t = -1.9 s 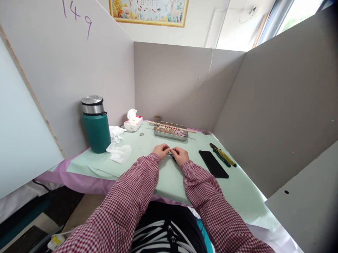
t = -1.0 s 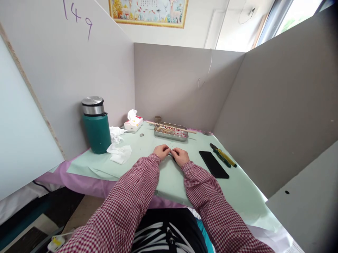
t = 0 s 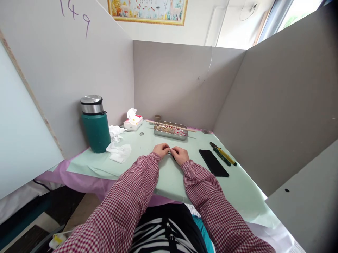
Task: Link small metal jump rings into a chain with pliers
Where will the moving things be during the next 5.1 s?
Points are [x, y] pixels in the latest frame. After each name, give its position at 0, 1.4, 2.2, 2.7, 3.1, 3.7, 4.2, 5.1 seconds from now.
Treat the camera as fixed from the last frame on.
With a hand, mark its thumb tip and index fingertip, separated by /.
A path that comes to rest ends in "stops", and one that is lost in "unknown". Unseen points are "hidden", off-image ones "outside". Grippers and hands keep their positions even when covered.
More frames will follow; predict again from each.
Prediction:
right hand: [171, 150]/[170, 152] [173, 147]/[173, 151] [173, 146]/[174, 150] [175, 145]/[175, 149] [174, 146]/[175, 150] [175, 145]/[176, 149] [177, 144]/[177, 147] [173, 146]/[174, 149]

